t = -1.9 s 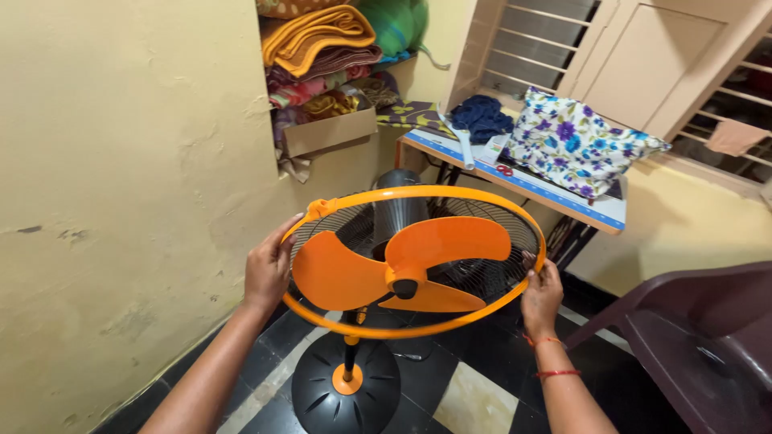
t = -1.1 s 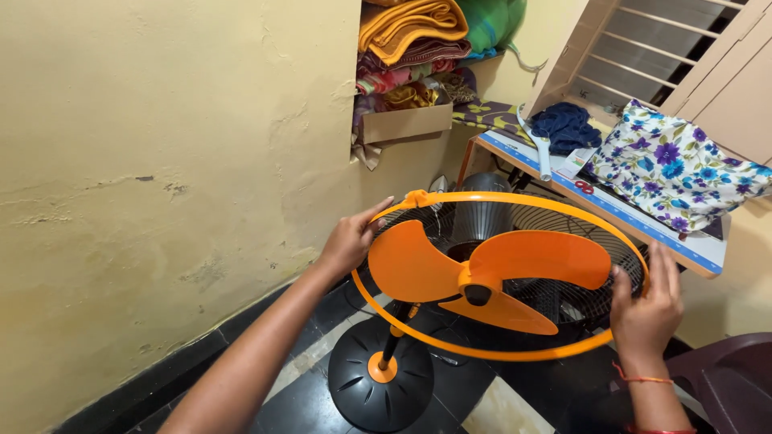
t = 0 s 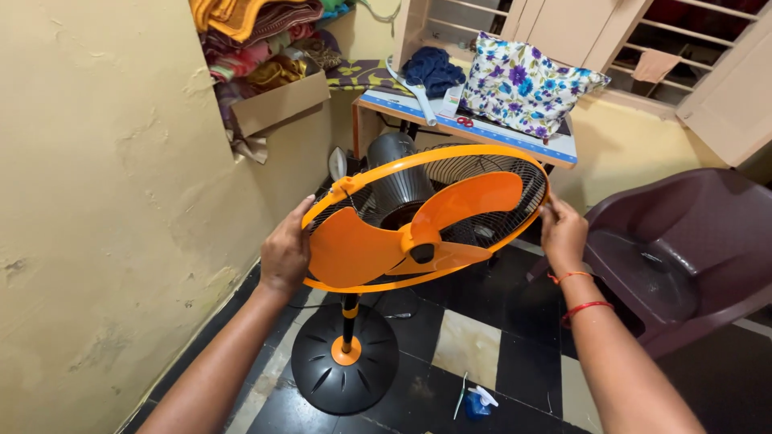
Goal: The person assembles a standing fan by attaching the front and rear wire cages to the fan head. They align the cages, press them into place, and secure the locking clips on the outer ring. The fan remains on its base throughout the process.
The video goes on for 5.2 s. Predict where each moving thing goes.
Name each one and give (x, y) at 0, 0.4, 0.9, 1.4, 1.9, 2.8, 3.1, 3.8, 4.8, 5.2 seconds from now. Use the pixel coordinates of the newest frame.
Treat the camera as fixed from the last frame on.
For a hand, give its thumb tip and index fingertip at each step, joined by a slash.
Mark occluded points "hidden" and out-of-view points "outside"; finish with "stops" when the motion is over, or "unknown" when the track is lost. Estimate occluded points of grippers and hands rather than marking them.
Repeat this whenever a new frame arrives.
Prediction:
orange plastic fan rim ring: (425, 219) (509, 190) (571, 178) (529, 173) (497, 182) (422, 197) (638, 212) stops
orange and black pedestal fan: (421, 252) (501, 222) (551, 213) (501, 216) (475, 225) (418, 236) (594, 247) stops
left hand: (310, 224)/(308, 196) (314, 225)/(315, 199) (301, 246)/(253, 228) (296, 265)/(292, 259) (300, 264)/(297, 258) (304, 263)/(295, 254) (326, 278)/(277, 260) (380, 241)/(357, 198) (422, 275)/(413, 232) (421, 327)/(407, 289)
right hand: (542, 208)/(547, 186) (539, 210)/(540, 200) (525, 203)/(523, 201) (526, 207)/(522, 201) (524, 212)/(524, 215) (527, 226)/(547, 208) (556, 256)/(567, 240) (495, 209)/(491, 200) (479, 244)/(479, 239) (510, 246)/(496, 261)

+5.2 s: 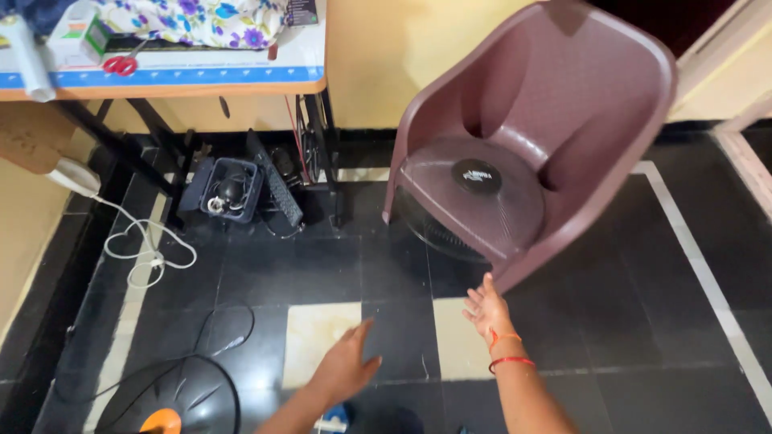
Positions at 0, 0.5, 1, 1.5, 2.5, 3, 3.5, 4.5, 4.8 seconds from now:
black wire front fan cage: (473, 187) (522, 232) (538, 256) (484, 328) (424, 358) (446, 346) (417, 318) (380, 269) (376, 271)
left hand: (376, 359)/(366, 316) (366, 422)/(364, 388) (372, 394)/(369, 363) (397, 329)/(374, 268) (367, 319)/(339, 325) (374, 284)/(349, 291) (383, 302)/(331, 238) (345, 283)/(295, 230) (346, 282)/(293, 230)
right hand: (488, 272)/(477, 287) (558, 315)/(529, 312) (623, 312)/(608, 299) (478, 291)/(490, 300) (471, 333)/(509, 264) (593, 287)/(584, 261) (532, 243)/(527, 240) (492, 234)/(508, 206) (412, 263)/(445, 182)

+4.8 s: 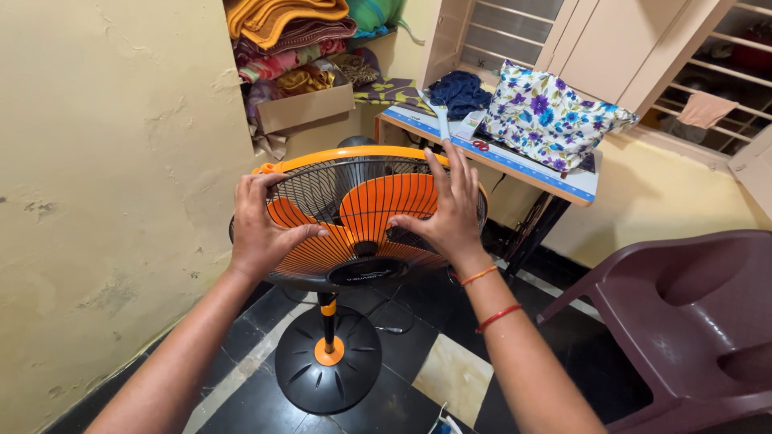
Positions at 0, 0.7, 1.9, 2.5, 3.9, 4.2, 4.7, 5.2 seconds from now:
black wire front fan cage: (362, 235) (369, 238) (345, 231) (338, 230) (360, 234) (366, 237) (362, 239) (368, 247)
left hand: (327, 232)/(283, 177) (343, 232)/(296, 178) (338, 219)/(299, 164) (339, 213)/(298, 164) (336, 208)/(277, 162) (336, 208)/(278, 160) (337, 220)/(269, 156) (336, 247)/(305, 186)
right hand: (391, 225)/(429, 152) (405, 218)/(434, 149) (349, 243)/(380, 149) (353, 238)/(369, 143) (376, 243)/(444, 243) (376, 266)/(419, 277) (426, 277)/(410, 261) (433, 281)/(416, 248)

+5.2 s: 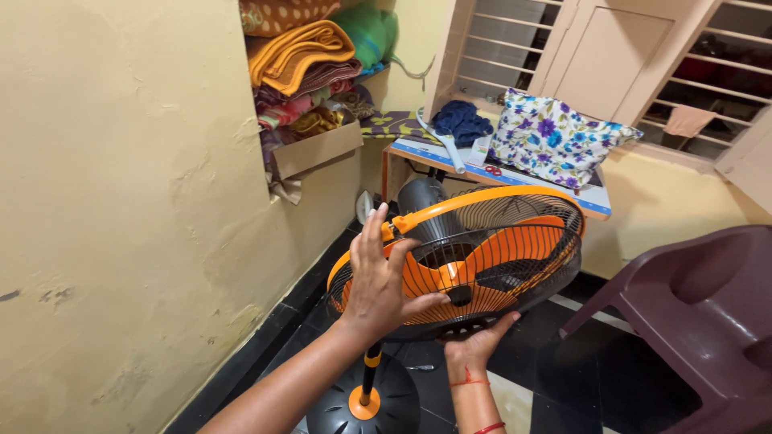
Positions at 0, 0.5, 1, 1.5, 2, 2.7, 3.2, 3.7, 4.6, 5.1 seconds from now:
orange plastic fan rim ring: (456, 256) (456, 256) (456, 256) (447, 254) (450, 254) (440, 253) (447, 258) (449, 287) (464, 290) (487, 297)
black wire front fan cage: (458, 289) (444, 281) (453, 276) (448, 272) (460, 272) (455, 273) (460, 275) (457, 279) (460, 291) (465, 286)
left hand: (446, 296)/(413, 235) (446, 287)/(406, 240) (447, 279)/(412, 227) (445, 276)/(418, 212) (448, 269)/(414, 204) (428, 246)/(430, 214) (427, 245)/(429, 220) (423, 248)/(420, 227) (429, 248)/(414, 222) (439, 257)/(422, 238)
right hand: (519, 317)/(487, 284) (518, 303)/(488, 279) (526, 296)/(498, 275) (519, 293)/(491, 272) (528, 290)/(502, 261) (526, 280)/(499, 256) (525, 280)/(498, 254) (522, 278)/(500, 254) (520, 279)/(491, 270) (519, 276)/(491, 266)

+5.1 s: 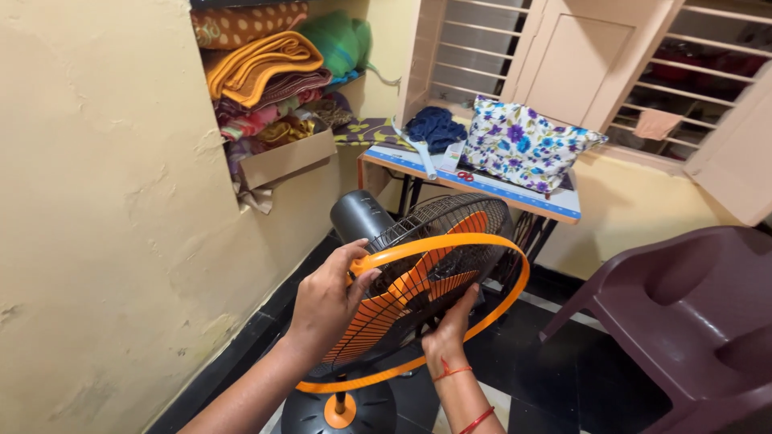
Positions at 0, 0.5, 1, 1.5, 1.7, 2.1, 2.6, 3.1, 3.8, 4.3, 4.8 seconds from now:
orange plastic fan rim ring: (410, 313) (445, 335) outside outside outside outside outside outside outside outside outside
black wire front fan cage: (416, 299) (451, 307) (509, 422) outside outside outside outside (687, 429) outside outside outside
left hand: (376, 272)/(360, 252) (441, 316)/(422, 290) (519, 397)/(510, 375) outside outside outside (443, 432)/(422, 428) (530, 410)/(528, 417) (615, 343)/(632, 350) (547, 363)/(550, 377) (496, 362)/(499, 376)
right hand: (476, 287)/(453, 277) (492, 305)/(462, 289) outside outside outside outside outside outside outside outside outside

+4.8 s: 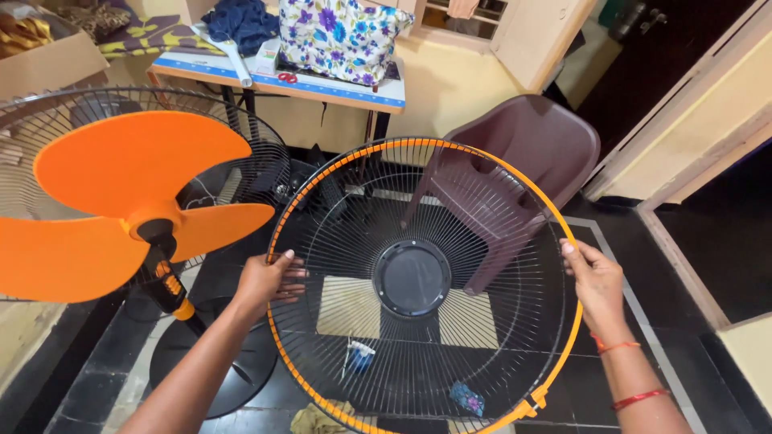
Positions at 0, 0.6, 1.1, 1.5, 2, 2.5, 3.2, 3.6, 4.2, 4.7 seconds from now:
orange plastic fan rim ring: (425, 289) (408, 296) (415, 304) (417, 314) (433, 299) (433, 300) (465, 263) (476, 255) (475, 248) (448, 261)
black wire front fan cage: (413, 278) (404, 285) (410, 289) (416, 296) (419, 297) (419, 294) (442, 257) (448, 245) (442, 244) (421, 262)
left hand: (290, 251)/(300, 264) (280, 240)/(293, 257) (286, 233)/(299, 238) (296, 210)/(308, 225) (290, 182)/(315, 207) (287, 195)/(308, 220) (261, 181)/(300, 180) (267, 236)/(312, 237) (293, 184)/(314, 205) (304, 183)/(303, 185)
right hand: (566, 245)/(562, 242) (570, 256)/(550, 254) (581, 274)/(566, 264) (566, 315)/(575, 269) (598, 306)/(574, 292) (579, 304)/(575, 282) (610, 286)/(599, 264) (621, 295)/(613, 275) (605, 313)/(607, 284) (565, 322)/(580, 302)

